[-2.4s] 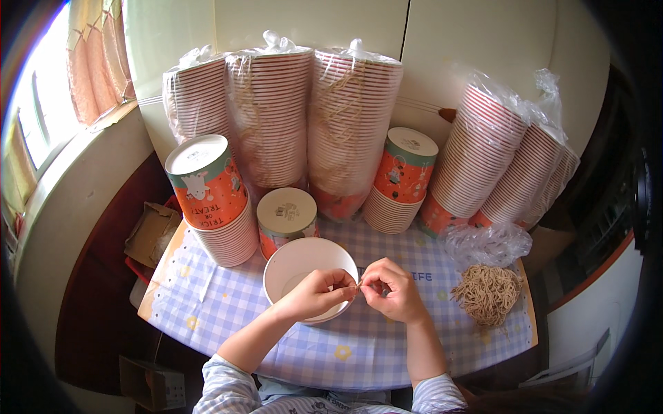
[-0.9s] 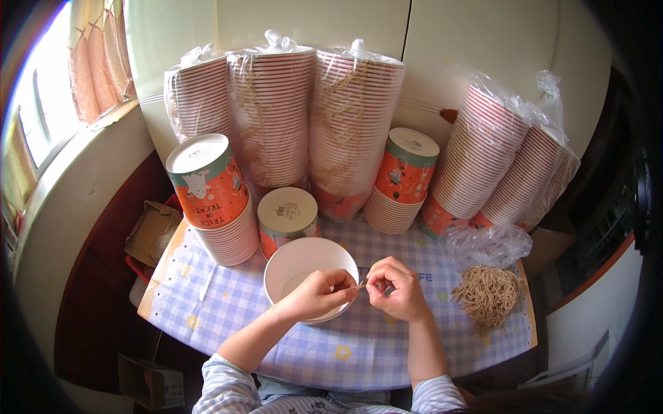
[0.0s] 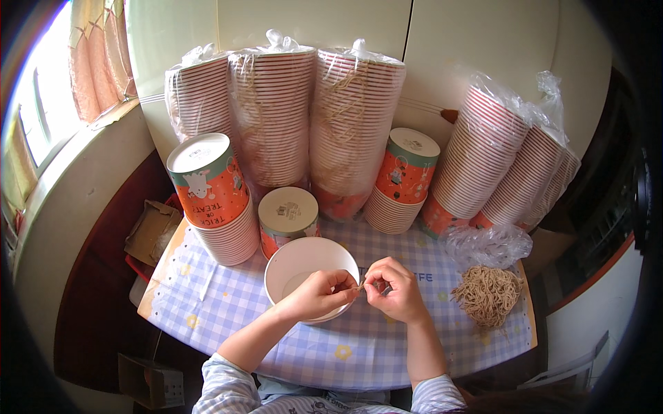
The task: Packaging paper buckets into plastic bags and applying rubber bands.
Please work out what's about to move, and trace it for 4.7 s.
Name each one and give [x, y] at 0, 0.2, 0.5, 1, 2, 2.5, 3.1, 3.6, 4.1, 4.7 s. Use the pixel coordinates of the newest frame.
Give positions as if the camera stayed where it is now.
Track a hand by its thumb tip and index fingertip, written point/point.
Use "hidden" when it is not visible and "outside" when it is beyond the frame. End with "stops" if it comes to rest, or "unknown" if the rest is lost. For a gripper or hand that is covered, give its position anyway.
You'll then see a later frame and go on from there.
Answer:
orange paper bucket with white inside: [311, 277] [311, 277] [310, 277] [310, 277] [310, 276] [307, 278] [305, 279] [307, 277] [349, 276] [367, 241]
piece of tan twine: [362, 288] [362, 288] [361, 287] [360, 288] [362, 289] [359, 289] [367, 291] [365, 309] [365, 338] [352, 277]
left hand: [357, 294]/[355, 294] [357, 295]/[355, 294] [356, 293]/[354, 294] [355, 294]/[352, 295] [358, 293]/[353, 294] [354, 296]/[350, 295] [358, 299]/[356, 294] [354, 311]/[355, 305] [340, 317]/[340, 315] [340, 273]/[338, 261]
right hand: [367, 285]/[370, 281] [368, 284]/[371, 280] [371, 287]/[370, 279] [361, 282]/[364, 281] [361, 278]/[366, 279] [363, 281]/[367, 282] [369, 294]/[374, 280] [369, 313]/[376, 302] [379, 357]/[377, 352] [353, 300]/[356, 296]

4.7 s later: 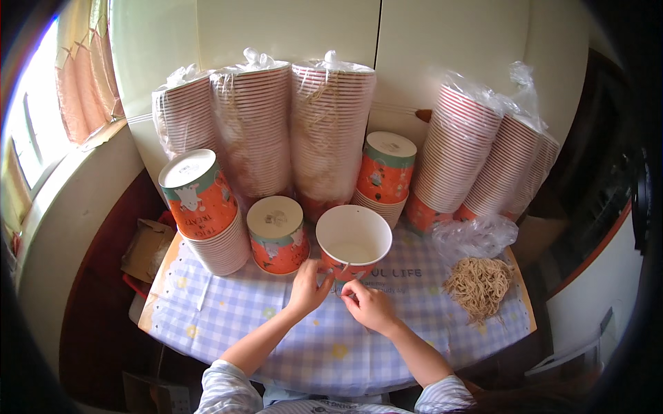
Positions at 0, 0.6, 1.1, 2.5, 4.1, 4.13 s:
orange paper bucket with white inside: [353, 242] [354, 244] [354, 244] [354, 267] stops
piece of tan twine: [341, 277] [344, 288] [344, 289] [327, 324] stops
left hand: [329, 275]/[327, 263] [336, 300]/[338, 299] [340, 305]/[340, 305] [329, 298]/[331, 300] [325, 295]/[323, 299] [325, 296]/[323, 299]
right hand: [344, 300]/[347, 295] [337, 311]/[336, 311] [337, 315]/[338, 314] [322, 365]/[324, 362] [325, 370]/[332, 366] [325, 370]/[332, 366]

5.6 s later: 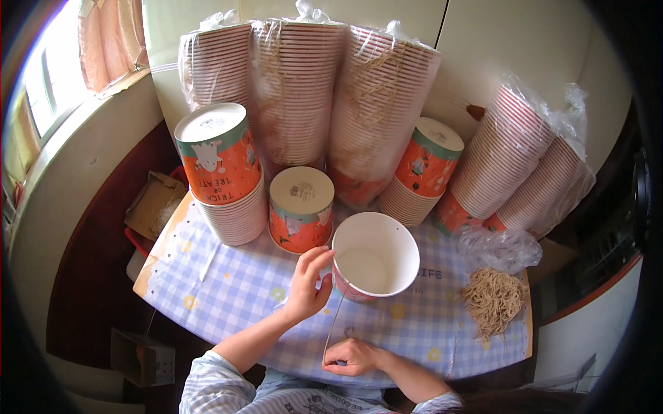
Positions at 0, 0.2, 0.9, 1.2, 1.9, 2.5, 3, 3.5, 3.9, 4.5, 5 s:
orange paper bucket with white inside: [375, 257] [375, 257] [375, 257] [375, 257] [375, 257] [386, 255] [377, 280] [387, 269] [388, 268] stops
piece of tan twine: [335, 319] [336, 320] [385, 300] [383, 300] [356, 287] [354, 294] [354, 274] [350, 260] [357, 268] [350, 263] [353, 261]
left hand: [328, 275]/[330, 257] [335, 277]/[348, 262] [359, 318]/[366, 301] [352, 306]/[357, 294] [311, 256]/[316, 250] [303, 258]/[312, 242] [317, 261]/[323, 255] [311, 260]/[314, 246] [333, 276]/[332, 251] [341, 285]/[341, 282] [346, 292]/[344, 290]
right hand: [327, 368]/[328, 365] [331, 370]/[330, 368] [395, 308]/[414, 256] [382, 307]/[413, 259] [389, 296]/[390, 276] [392, 293]/[382, 283] [359, 316]/[379, 255] [379, 315]/[381, 299] [354, 300]/[360, 283] [366, 297]/[370, 287] [364, 297]/[369, 282]

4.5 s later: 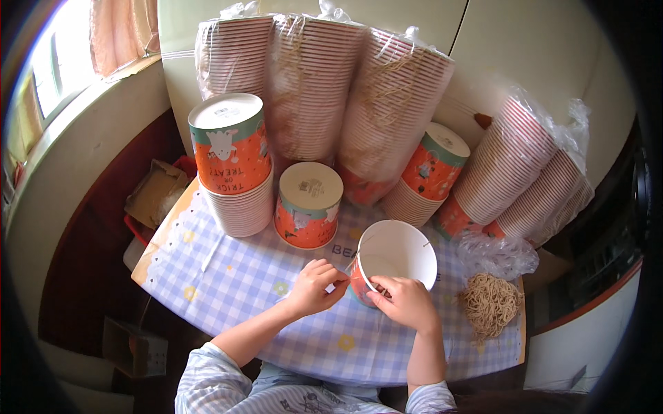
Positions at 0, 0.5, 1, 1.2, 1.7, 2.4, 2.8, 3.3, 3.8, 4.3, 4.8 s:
piece of tan twine: [354, 260] [358, 259] [358, 258] [357, 259] [353, 264] [354, 281] [365, 267] [369, 273] [381, 268] [376, 267] [378, 263]
left hand: [344, 282]/[345, 279] [349, 289]/[347, 287] [349, 290]/[346, 287] [348, 287]/[345, 287] [350, 290]/[348, 289] [353, 298]/[351, 296] [343, 281]/[344, 278] [351, 273]/[355, 265] [369, 276]/[375, 258] [371, 281]/[370, 274] [369, 266]/[365, 263]
right hand: [370, 294]/[374, 284] [367, 294]/[372, 279] [366, 295]/[371, 278] [365, 297]/[372, 277] [362, 299]/[365, 282] [367, 294]/[366, 290] [378, 280]/[379, 280] [381, 274]/[382, 274] [390, 269]/[390, 267] stops

